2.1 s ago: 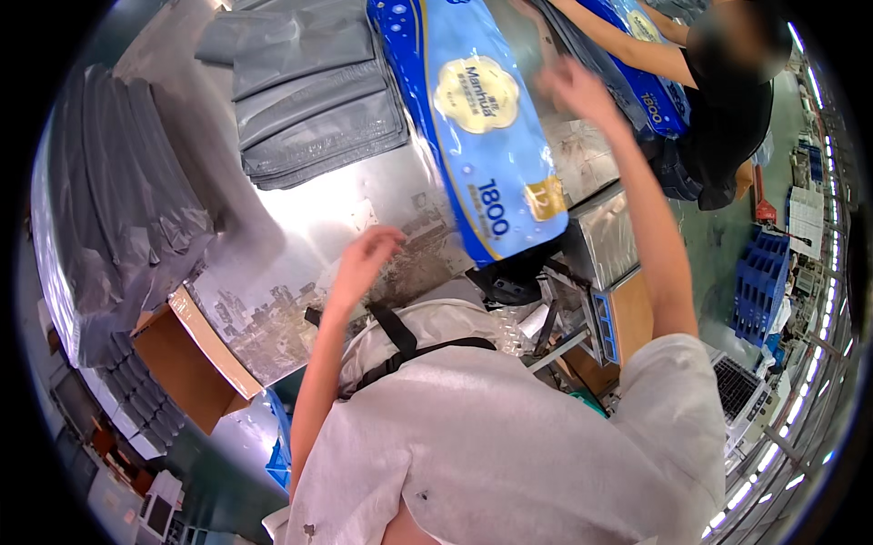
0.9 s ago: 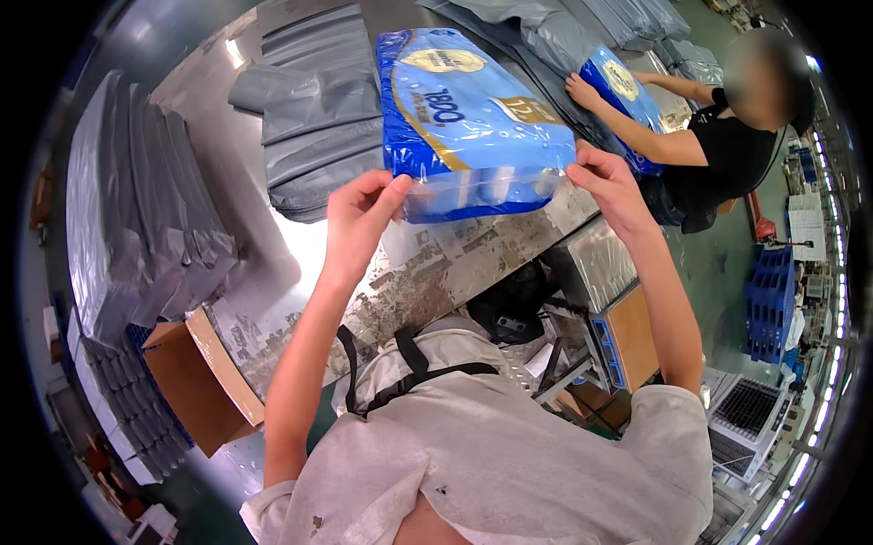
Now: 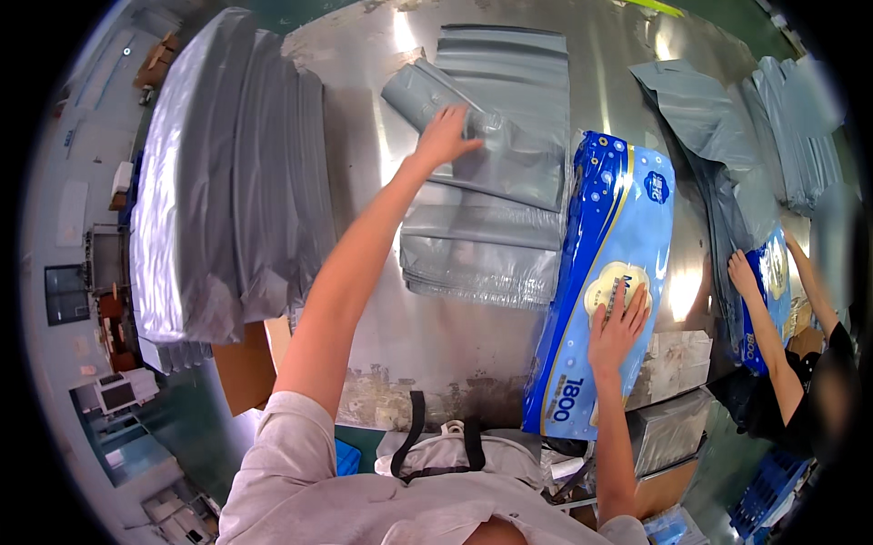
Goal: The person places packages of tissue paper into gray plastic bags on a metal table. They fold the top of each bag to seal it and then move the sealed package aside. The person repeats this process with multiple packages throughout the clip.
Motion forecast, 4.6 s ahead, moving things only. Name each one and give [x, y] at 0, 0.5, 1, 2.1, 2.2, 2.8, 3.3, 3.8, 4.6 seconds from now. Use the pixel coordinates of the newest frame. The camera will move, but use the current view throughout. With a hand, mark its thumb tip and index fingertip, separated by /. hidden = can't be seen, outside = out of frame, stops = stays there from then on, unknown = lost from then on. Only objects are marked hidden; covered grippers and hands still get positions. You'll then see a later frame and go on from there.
blue tissue paper package: [610, 293] [611, 299] [611, 299] [598, 320] [590, 333] [548, 378] [385, 403] [475, 337] [463, 381]
gray plastic mailer bag: [484, 211] [490, 213] [498, 207] [498, 158] stops
folded bundle of gray bags: [439, 106] [455, 123] [436, 136] [390, 132] stops
left hand: [478, 139]/[469, 106] [465, 260]/[473, 252] [477, 257]/[463, 228] [477, 240]/[465, 208] [478, 243]/[466, 209] [461, 267]/[464, 231] [456, 272]/[461, 238] [467, 276]/[472, 240] [438, 265]/[449, 234]
right hand: [606, 306]/[624, 282] [494, 135]/[519, 111] [448, 146]/[474, 133] [572, 411]/[580, 406] [552, 426]/[563, 422] [496, 475]/[503, 450] [444, 481]/[413, 429] [454, 456]/[480, 430] [508, 369]/[525, 351]

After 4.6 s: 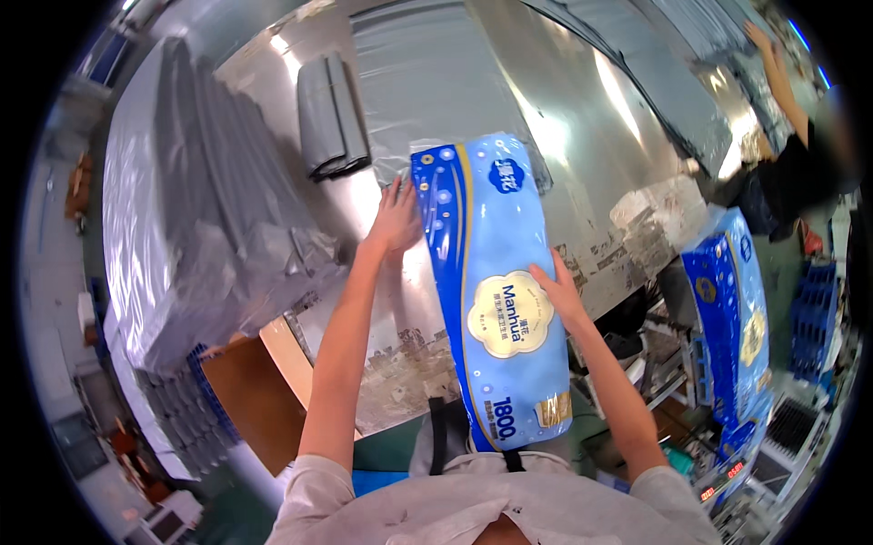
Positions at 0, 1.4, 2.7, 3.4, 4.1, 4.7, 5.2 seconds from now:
gray plastic mailer bag: [430, 82] [433, 83] [457, 69] [428, 84] [421, 83] [417, 76] [424, 93]
left hand: [417, 218]/[414, 186] [371, 162]/[369, 156] [458, 127]/[445, 131] [374, 158]/[376, 137] [394, 198]/[391, 179] [380, 174]/[373, 172] [378, 181]/[374, 186]
right hand: [534, 266]/[539, 248] [493, 154]/[490, 143] [506, 164]/[496, 155] [509, 171]/[501, 153] [510, 156]/[502, 147] [502, 141]/[512, 143] [509, 143]/[512, 139]

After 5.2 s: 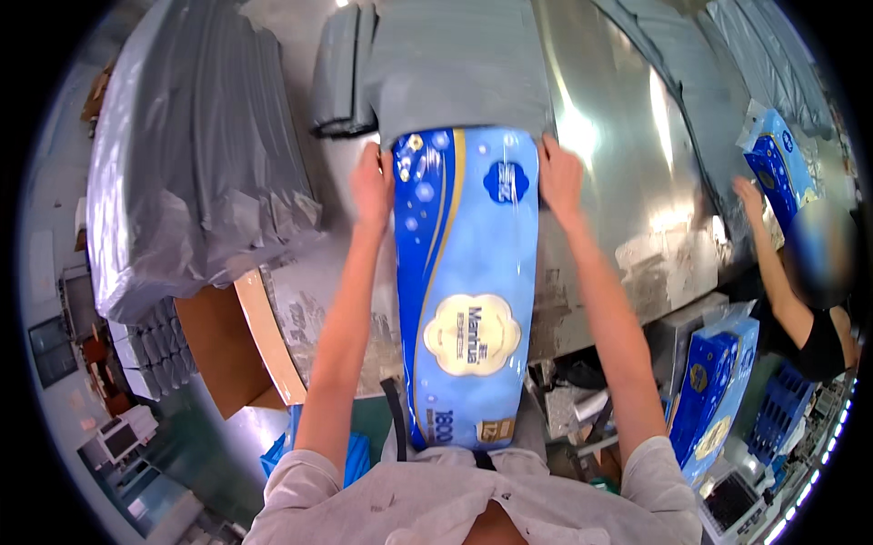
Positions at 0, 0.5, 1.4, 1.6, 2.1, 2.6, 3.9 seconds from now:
blue tissue paper package: [467, 307] [467, 307] [467, 307] [467, 307] [490, 343] hidden hidden
gray plastic mailer bag: [461, 68] [470, 84] [491, 185] [495, 216] [487, 162] [481, 147] [478, 168]
left hand: [385, 151]/[380, 155] [401, 171]/[392, 164] [420, 345]/[416, 343] [424, 368]/[419, 367] [431, 314]/[425, 314] [442, 324]/[436, 324] [506, 349]/[503, 339]
right hand: [538, 147]/[542, 143] [542, 167]/[544, 155] [542, 353]/[549, 350] [531, 374]/[538, 370] [540, 323]/[532, 315] [512, 296]/[508, 280] [544, 322]/[545, 320]

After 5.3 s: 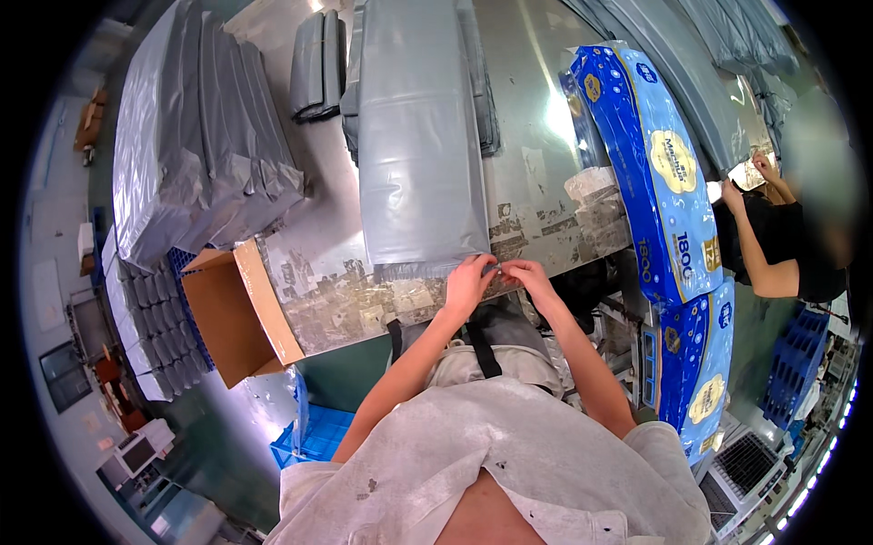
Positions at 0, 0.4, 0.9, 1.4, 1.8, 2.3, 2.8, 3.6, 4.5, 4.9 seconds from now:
gray plastic mailer bag: [419, 136] [419, 138] [418, 140] [417, 144] [417, 142] [423, 146] [429, 140] [411, 140] [417, 119] [408, 109]
left hand: [494, 272]/[492, 263] [495, 271]/[491, 265] [494, 272]/[489, 266] [490, 276]/[488, 272] [488, 276]/[487, 272] [455, 321]/[452, 318] [247, 371]/[244, 371] [315, 266]/[318, 253] [389, 257]/[402, 246] [365, 263]/[368, 260]
right hand: [508, 268]/[500, 268] [504, 263]/[499, 266] [497, 262]/[495, 262] [498, 261]/[495, 262] [497, 258]/[498, 257] [507, 246]/[510, 242] [514, 248]/[515, 248] [466, 232]/[458, 219] [496, 249]/[479, 238] [501, 246]/[496, 242]

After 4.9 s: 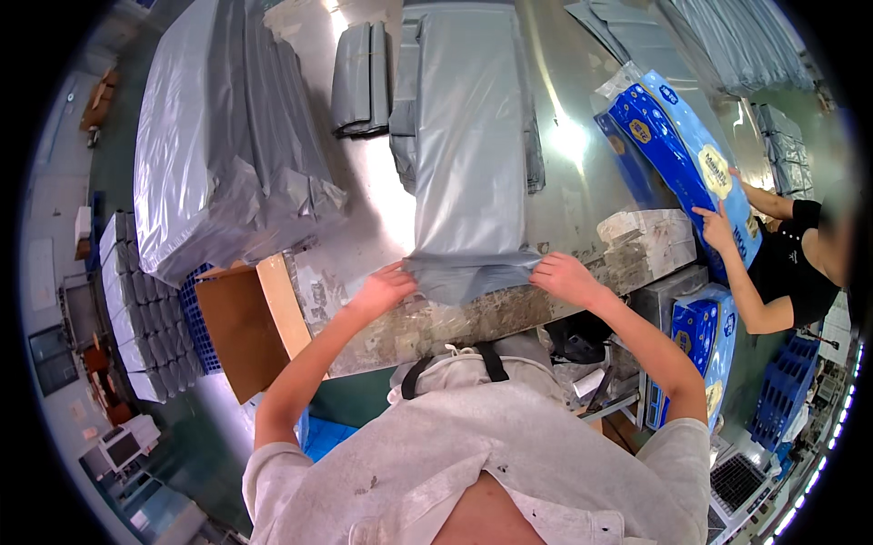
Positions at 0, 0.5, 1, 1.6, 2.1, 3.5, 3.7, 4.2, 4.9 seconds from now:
gray plastic mailer bag: [469, 143] [469, 133] [469, 135] [466, 126] [475, 118] hidden hidden hidden hidden
blue tissue paper package: [703, 347] [703, 347] [703, 347] [703, 347] [703, 347] [703, 347] [716, 387] [698, 364] [624, 222]
left hand: [407, 290]/[410, 288] [400, 238]/[401, 240] [394, 262]/[378, 256] [427, 216]/[422, 212] [436, 199]/[428, 174] [238, 291]/[236, 280] [370, 321]/[370, 314] [442, 318]/[442, 310] [579, 307]/[567, 290]
right hand: [542, 283]/[538, 280] [536, 235]/[533, 234] [539, 264]/[551, 253] [515, 222]/[513, 214] [540, 207]/[527, 196] [507, 192]/[518, 173] [670, 288]/[676, 274] [670, 291]/[663, 275] [650, 274]/[645, 272]

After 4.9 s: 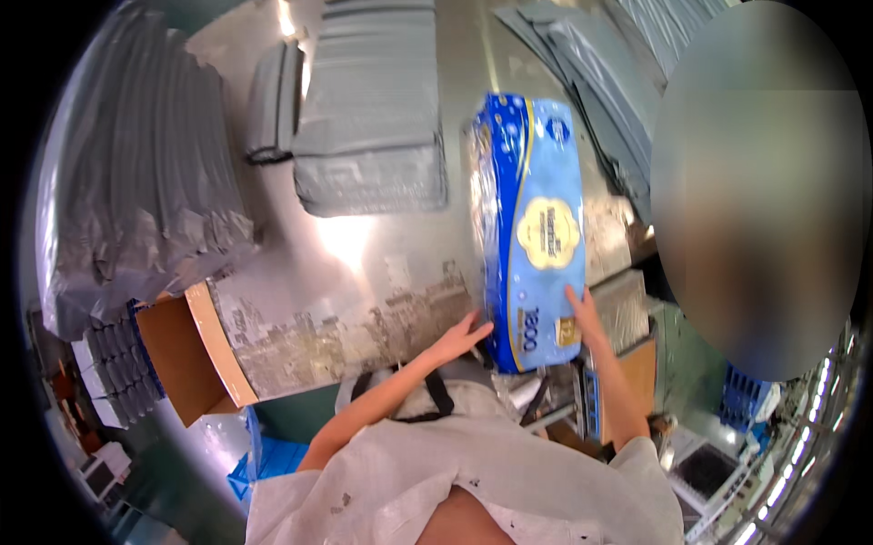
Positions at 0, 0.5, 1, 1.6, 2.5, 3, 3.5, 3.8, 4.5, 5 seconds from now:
blue tissue paper package: [535, 234] [503, 235] [529, 241] [570, 280] [497, 260] [490, 223] [387, 196] [389, 252] [370, 300] [362, 304]
gray plastic mailer bag: [371, 102] [371, 102] [371, 102] [371, 102] [364, 96] [347, 98] [308, 86] [308, 86] [308, 86] [359, 120]
left hand: [490, 326]/[480, 307] [401, 358]/[404, 344] [414, 347]/[414, 340] [435, 337]/[436, 342] [346, 129]/[338, 114] [341, 204]/[342, 196] [352, 225]/[353, 201] [345, 238]/[344, 208] [319, 302]/[322, 284] [298, 181]/[307, 165]
right hand: [574, 285]/[570, 282] [497, 368]/[498, 352] [512, 383]/[514, 380] [581, 377]/[573, 374] [505, 355]/[497, 348] [507, 311]/[487, 305] [453, 243]/[428, 230] [425, 356]/[430, 331] [409, 301]/[424, 285] [419, 173]/[419, 165]

